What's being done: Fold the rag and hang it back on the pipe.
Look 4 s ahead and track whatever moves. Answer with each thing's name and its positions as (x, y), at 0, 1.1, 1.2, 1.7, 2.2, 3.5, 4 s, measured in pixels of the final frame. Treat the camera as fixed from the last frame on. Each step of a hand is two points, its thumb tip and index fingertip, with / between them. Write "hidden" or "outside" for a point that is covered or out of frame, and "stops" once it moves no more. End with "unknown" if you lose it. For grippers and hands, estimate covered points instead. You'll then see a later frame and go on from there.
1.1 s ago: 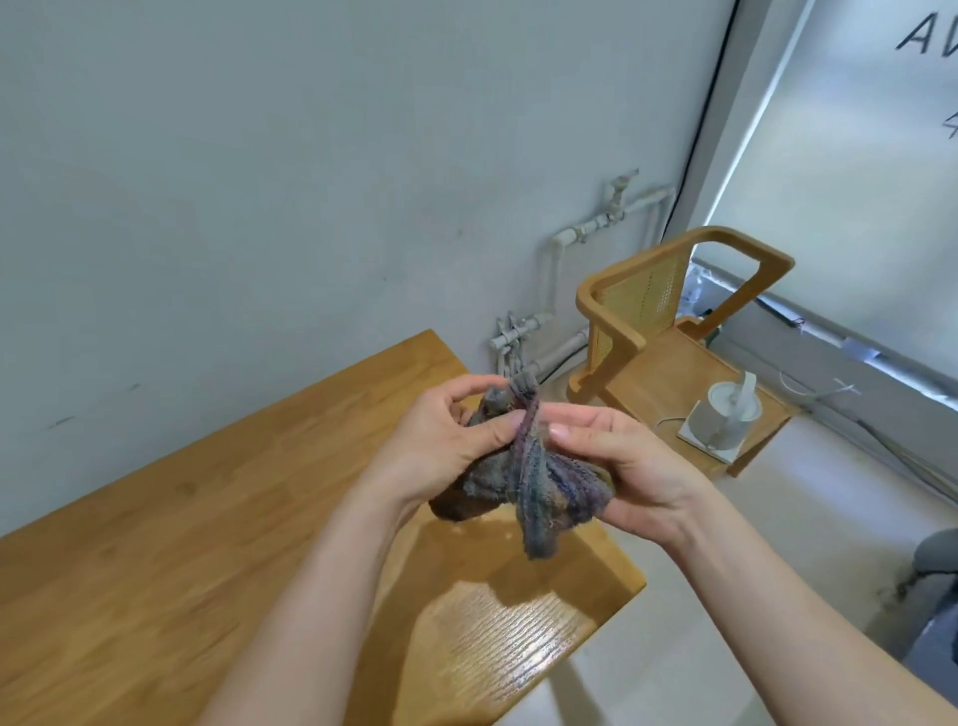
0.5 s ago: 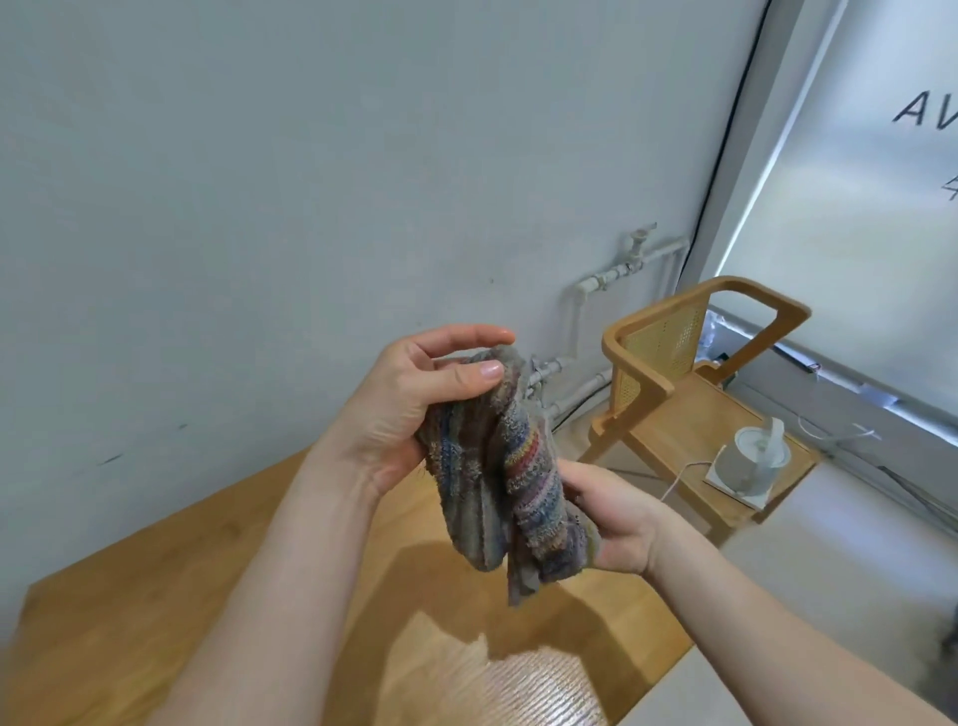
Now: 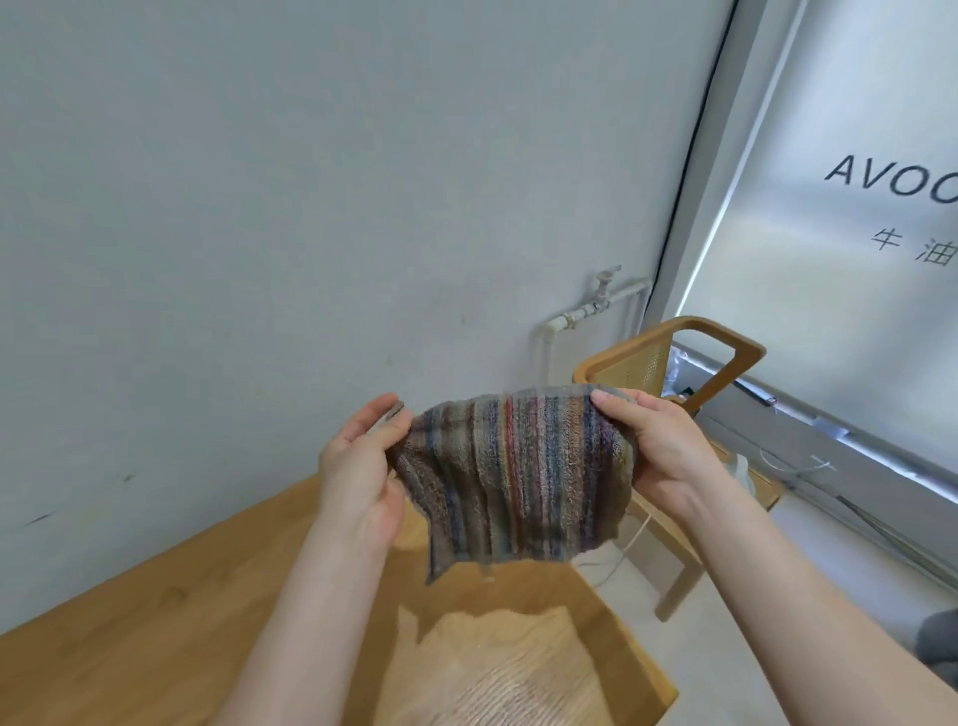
striped rag: (512, 476) (628, 381) (634, 371) (591, 300) (575, 298) (564, 321) (564, 319)
left hand: (414, 418)/(402, 395) (625, 321)/(616, 304) (620, 335)/(597, 324) (586, 295)/(576, 294) (579, 328)/(572, 325) (544, 328)/(544, 329) (539, 326)/(536, 331)
right hand: (586, 403)/(591, 401) (615, 310)/(609, 322) (619, 289)/(613, 302) (597, 297)/(584, 289) (566, 268)/(568, 281) (585, 296)/(586, 295) (586, 297)/(582, 300)

